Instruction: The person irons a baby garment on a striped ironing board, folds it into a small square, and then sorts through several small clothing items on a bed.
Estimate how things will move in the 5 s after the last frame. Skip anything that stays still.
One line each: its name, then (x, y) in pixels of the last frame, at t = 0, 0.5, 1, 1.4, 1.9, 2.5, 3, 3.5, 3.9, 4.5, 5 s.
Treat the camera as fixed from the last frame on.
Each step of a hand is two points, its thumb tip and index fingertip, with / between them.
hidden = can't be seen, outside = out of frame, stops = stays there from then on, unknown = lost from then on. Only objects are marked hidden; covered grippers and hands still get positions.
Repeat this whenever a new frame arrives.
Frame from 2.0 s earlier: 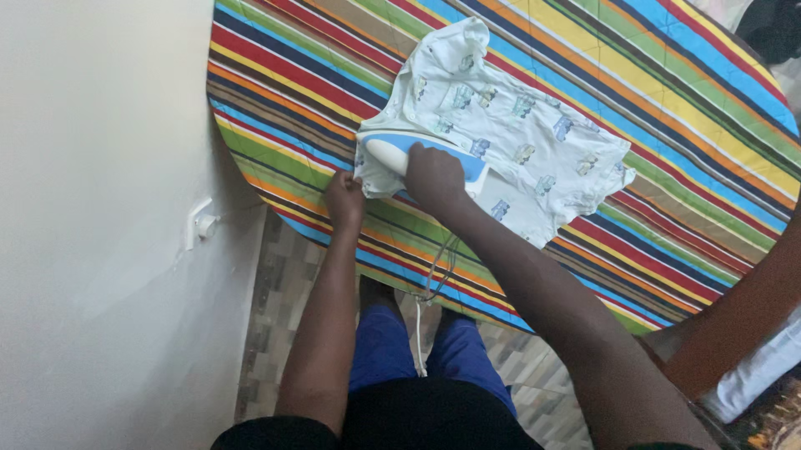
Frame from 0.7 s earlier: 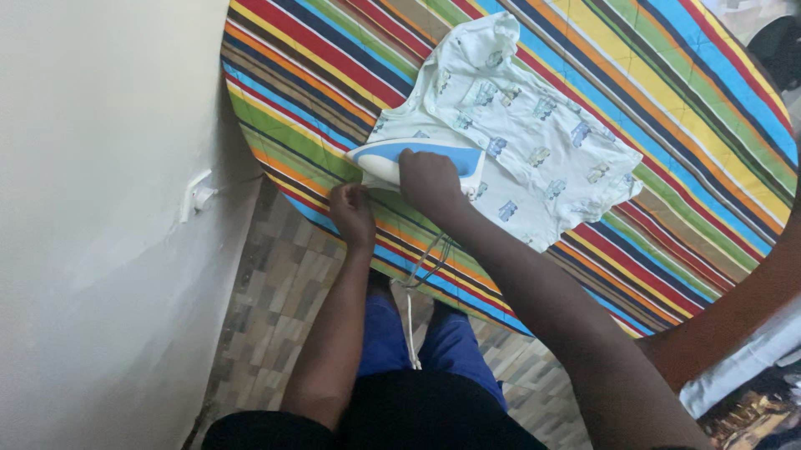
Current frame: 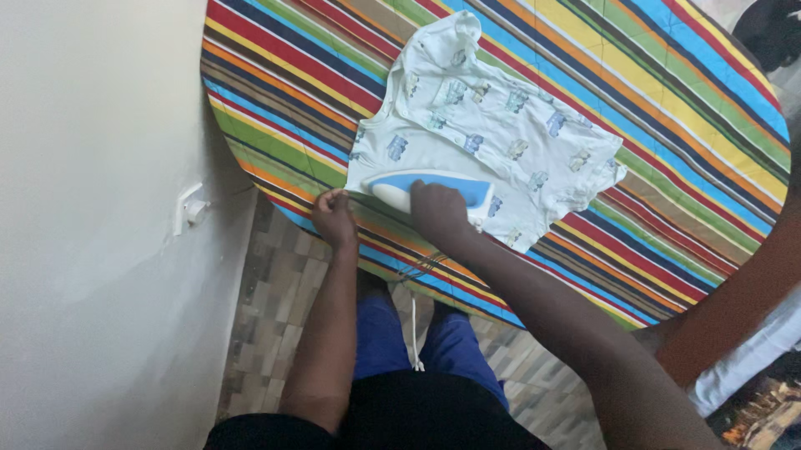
pale printed baby onesie: (488, 134) (482, 138) (486, 148) (478, 143) (485, 145) (485, 144) (479, 141) (476, 134) (478, 137) (473, 140) (465, 144)
blue and white clothes iron: (433, 196) (563, 168) (537, 124) (520, 96) (579, 107) (546, 91) (498, 54) (582, 59) (652, 99) (727, 178) (589, 181)
left hand: (343, 191)/(340, 193) (388, 141)/(355, 116) (422, 53)/(402, 51) (402, 51)/(388, 55) (396, 54)/(390, 42) (432, 9)/(416, 14) (405, 73)/(390, 71) (386, 68)/(376, 64) (383, 67)/(373, 62) (381, 61)/(372, 55) (374, 58)/(366, 50)
right hand: (418, 200)/(421, 197) (540, 184)/(566, 172) (507, 147)/(523, 130) (476, 117)/(500, 102) (541, 132)/(565, 112) (497, 119)/(514, 103) (472, 91)/(492, 70) (566, 91)/(591, 63) (627, 122)/(658, 97) (685, 177)/(719, 174) (542, 186)/(568, 177)

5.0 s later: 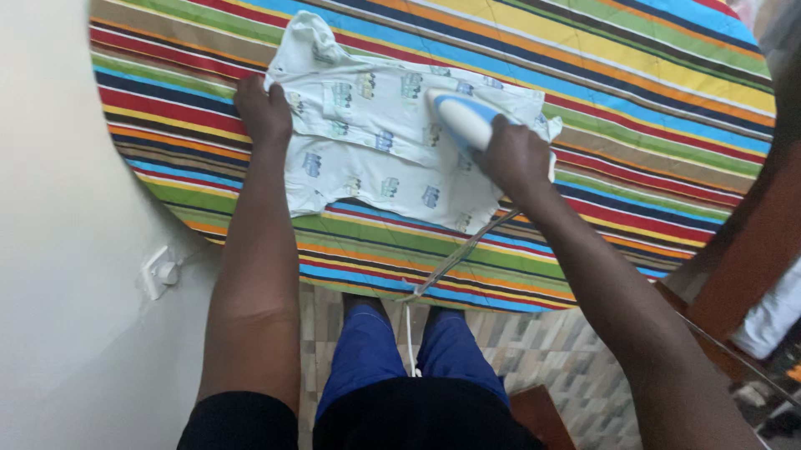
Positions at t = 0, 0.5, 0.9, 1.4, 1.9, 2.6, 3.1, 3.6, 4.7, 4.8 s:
pale printed baby onesie: (398, 135) (401, 134) (406, 129) (418, 138) (522, 48) (406, 147) (389, 154) stops
blue and white clothes iron: (482, 135) (567, 110) (651, 171) (645, 176) stops
left hand: (276, 86)/(266, 81) (272, 86)/(261, 78) (292, 73)/(260, 70) (327, 108)/(327, 93) (332, 115)/(315, 109) (301, 203)/(303, 199) (293, 196)/(272, 197) (276, 198)/(267, 204) (453, 273)/(470, 238) (452, 272)/(471, 241)
right hand: (472, 152)/(496, 134) (555, 114)/(586, 99) (641, 173)/(674, 172) (508, 116)/(530, 57) (710, 139)/(725, 134) (497, 240)/(493, 230) (512, 192)/(528, 189) (528, 206)/(537, 208) (460, 158)/(466, 116) (490, 146)/(523, 102)

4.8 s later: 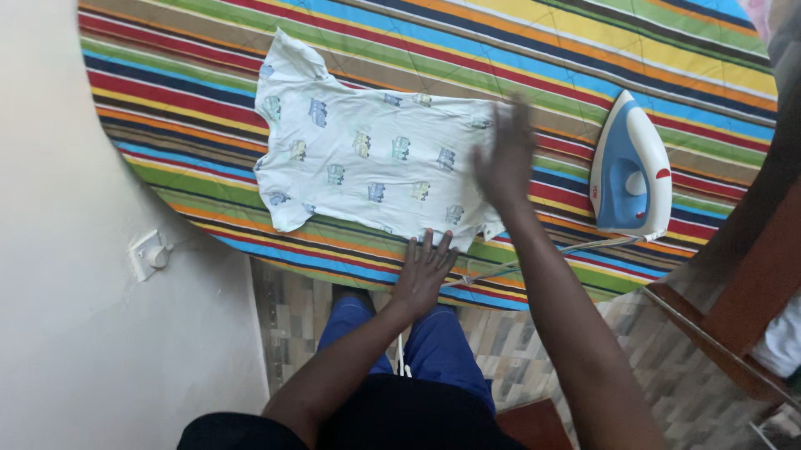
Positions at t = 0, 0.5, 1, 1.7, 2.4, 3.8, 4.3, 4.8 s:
pale printed baby onesie: (376, 151) (373, 156) (367, 156) (366, 151) (371, 149) (370, 142) (368, 139) (373, 134)
blue and white clothes iron: (631, 172) (585, 172) (358, 147) (295, 116) (431, 131) (410, 197) (345, 187) (282, 174)
left hand: (436, 276)/(456, 245) (248, 179)/(228, 186) (280, 149)/(262, 150) (272, 151)/(268, 161) (270, 149)/(269, 159) (269, 146)/(268, 152) (286, 195)/(266, 205) (288, 211)/(279, 213)
right hand: (475, 148)/(507, 103) (592, 172)/(627, 163) (358, 168)/(367, 143) (302, 137)/(309, 112) (426, 158)/(443, 132) (407, 218)/(428, 210) (342, 208)/(359, 193) (282, 200)/(290, 180)

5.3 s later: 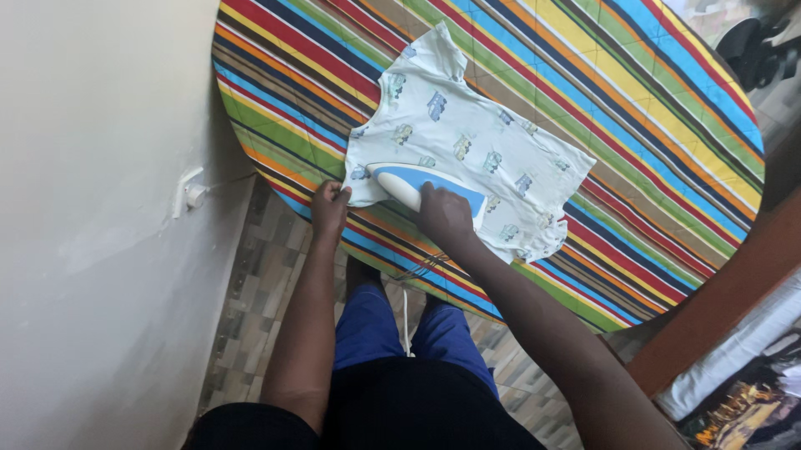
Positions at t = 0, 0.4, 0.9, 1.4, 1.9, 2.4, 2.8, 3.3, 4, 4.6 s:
pale printed baby onesie: (463, 151) (469, 156) (469, 156) (469, 156) (469, 156) (469, 156) (469, 156) (472, 157) (488, 149) (489, 153)
blue and white clothes iron: (431, 194) (404, 183) (487, 225) (543, 213) (588, 175) (643, 222) (658, 301) (656, 313) stops
left hand: (349, 188)/(347, 191) (312, 201)/(311, 201) (421, 167)/(411, 133) (437, 188)/(425, 133) (429, 190)/(433, 127) (431, 192)/(434, 129) (432, 194)/(429, 133) (361, 208)/(362, 180) (418, 122)/(412, 112) (408, 131)/(404, 114)
right hand: (416, 211)/(428, 198) (385, 196)/(393, 187) (471, 233)/(480, 223) (539, 205)/(553, 221) (570, 171)/(591, 180) (629, 217)/(648, 219) (646, 293)/(661, 303) (498, 289)/(511, 275) (585, 217)/(588, 216) (575, 222)/(591, 214)

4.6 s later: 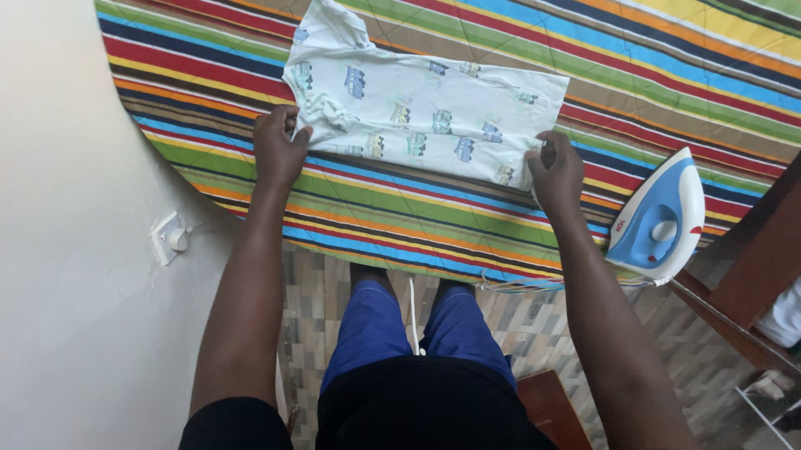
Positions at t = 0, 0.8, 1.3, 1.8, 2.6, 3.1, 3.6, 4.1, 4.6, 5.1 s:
pale printed baby onesie: (421, 115) (426, 117) (423, 109) (407, 137) (418, 138) (424, 143) (413, 156) (478, 158) (473, 163) (474, 168)
left hand: (311, 129)/(299, 113) (355, 145)/(323, 106) (325, 13)/outside (295, 164)/(300, 154) (353, 107)/(330, 64) (334, 121)/(329, 97) (361, 173)/(364, 175) (474, 156)/(474, 148) (423, 170)/(426, 144) (420, 174)/(425, 150)
right hand: (527, 153)/(541, 138) (452, 187)/(459, 151) (526, 95)/(536, 56) (503, 179)/(505, 176) (457, 159)/(467, 124) (418, 186)/(430, 145) (433, 150)/(422, 127) (491, 158)/(457, 143) (501, 177)/(482, 153) (522, 195)/(509, 168)

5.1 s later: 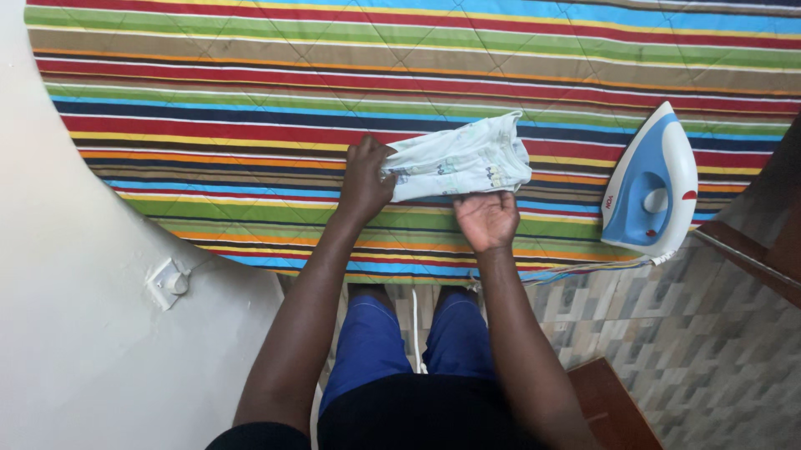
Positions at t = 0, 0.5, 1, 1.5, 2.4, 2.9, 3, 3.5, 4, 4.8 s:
pale printed baby onesie: (456, 160) (452, 171) (446, 217) (498, 214) (491, 215) (493, 239) (489, 243) (466, 238) (479, 268) (770, 354)
blue and white clothes iron: (652, 190) (652, 190) (652, 190) (652, 190) (652, 190) (652, 190) (652, 190) (613, 146) (594, 164) (521, 119)
left hand: (393, 178)/(394, 152) (405, 193)/(395, 169) (435, 229)/(430, 212) (491, 236)/(487, 215) (511, 257)/(470, 195) (463, 239)/(466, 206) (462, 228)/(476, 209) (443, 240)/(453, 210) (432, 278)/(451, 224) (783, 350)/(774, 317)
right hand: (507, 181)/(488, 155) (454, 201)/(435, 198) (450, 237)/(448, 218) (487, 274)/(538, 210) (476, 261)/(500, 219) (480, 248)/(489, 197) (480, 244)/(480, 196) (614, 158)/(642, 154) (586, 199)/(610, 182) (725, 344)/(689, 312)

